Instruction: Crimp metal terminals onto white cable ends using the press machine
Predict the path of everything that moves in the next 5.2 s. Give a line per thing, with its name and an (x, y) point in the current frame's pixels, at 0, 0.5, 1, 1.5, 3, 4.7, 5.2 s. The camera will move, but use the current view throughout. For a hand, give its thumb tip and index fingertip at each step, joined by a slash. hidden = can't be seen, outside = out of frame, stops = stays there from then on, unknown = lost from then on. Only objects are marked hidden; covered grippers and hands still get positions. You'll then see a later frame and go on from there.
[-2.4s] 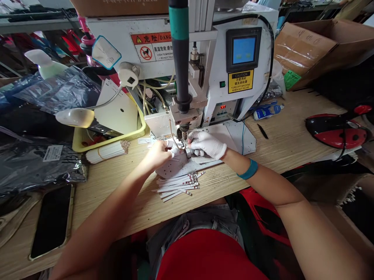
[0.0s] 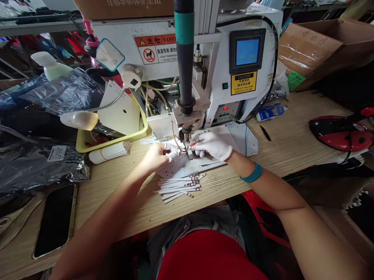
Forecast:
left hand: (180, 155)/(175, 159) (177, 155)/(175, 157) (175, 155)/(175, 156) (172, 156)/(172, 157) (177, 154)/(174, 158) stops
right hand: (192, 148)/(191, 146) (191, 149)/(191, 144) (191, 149)/(193, 143) (191, 149)/(193, 143) (202, 146)/(196, 149) (190, 146)/(191, 144) (190, 147)/(192, 143)

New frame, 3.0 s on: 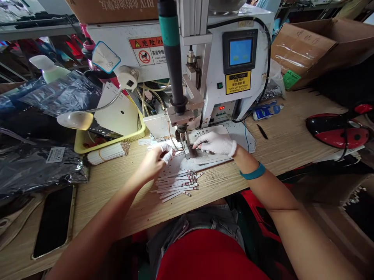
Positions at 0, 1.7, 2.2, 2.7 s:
right hand: (199, 146)/(194, 148) (186, 146)/(188, 143) stops

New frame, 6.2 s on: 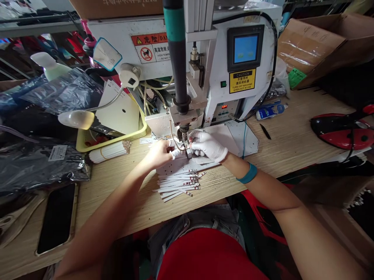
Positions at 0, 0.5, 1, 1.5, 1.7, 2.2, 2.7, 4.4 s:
right hand: (190, 145)/(192, 141) (201, 150)/(200, 148) (198, 145)/(198, 144) (192, 145)/(192, 143) stops

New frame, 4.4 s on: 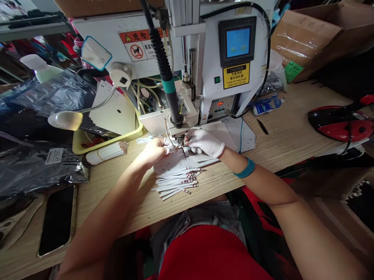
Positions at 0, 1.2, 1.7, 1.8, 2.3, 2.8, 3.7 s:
right hand: (186, 144)/(187, 140) (190, 136)/(190, 137) (185, 141)/(189, 140) (185, 142)/(189, 141) (186, 146)/(186, 143) (186, 145)/(188, 141) (190, 142)/(190, 138)

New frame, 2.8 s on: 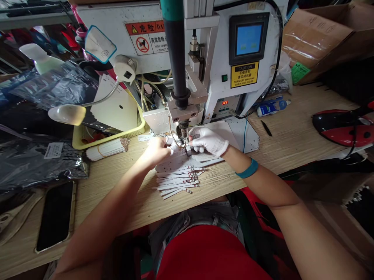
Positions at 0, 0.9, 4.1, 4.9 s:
right hand: (190, 144)/(192, 140) (193, 141)/(193, 137) (190, 142)/(190, 139) (202, 131)/(200, 131)

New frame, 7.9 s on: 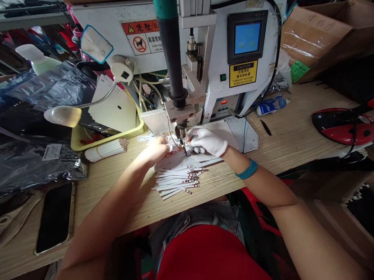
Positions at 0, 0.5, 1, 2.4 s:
long thin metal tool: (209, 159) (209, 159) (209, 159) (262, 169)
bunch of white cables with terminals: (177, 180) (177, 180) (177, 180) (188, 180)
right hand: (190, 144)/(189, 141) (189, 144)/(188, 141) (196, 147)/(195, 141) (252, 165)/(239, 162)

